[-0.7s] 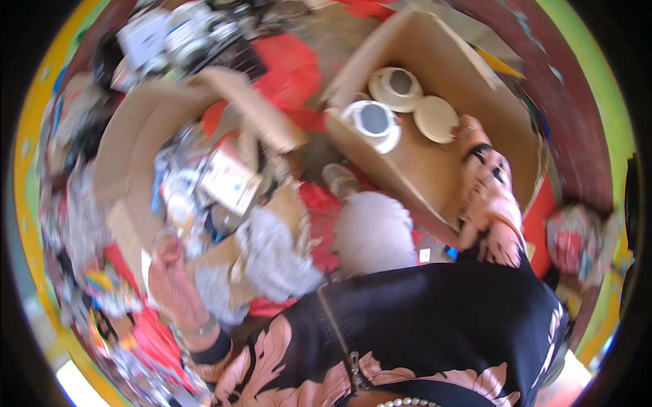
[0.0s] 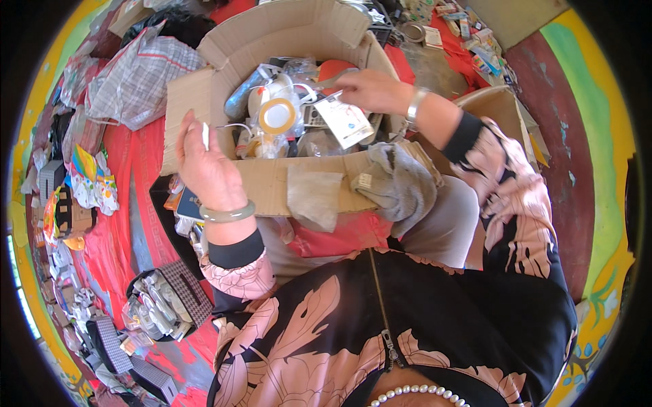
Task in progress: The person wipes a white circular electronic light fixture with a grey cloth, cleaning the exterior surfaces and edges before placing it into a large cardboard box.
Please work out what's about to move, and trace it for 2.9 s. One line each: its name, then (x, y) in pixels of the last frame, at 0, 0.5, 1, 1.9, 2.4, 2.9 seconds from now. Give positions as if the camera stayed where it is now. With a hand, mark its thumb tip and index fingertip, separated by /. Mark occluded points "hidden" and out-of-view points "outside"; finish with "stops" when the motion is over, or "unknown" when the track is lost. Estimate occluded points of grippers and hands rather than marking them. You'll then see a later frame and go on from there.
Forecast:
white round light fixture: (280, 97) (280, 97) (295, 87) (379, 56) (390, 39) (351, 126)
white paper scrap: (206, 135) (202, 145) (205, 146) (197, 165) (192, 177) (195, 173)
left hand: (190, 127)/(185, 116) (166, 140)/(165, 131) (166, 141)/(165, 131) (174, 128)/(179, 116) (227, 110)/(240, 101) (241, 100)/(294, 95)
right hand: (340, 95)/(340, 89) (286, 84)/(294, 86) (318, 79)/(315, 76) (426, 56)/(419, 56) (419, 66)/(395, 56) (407, 73)/(389, 71)

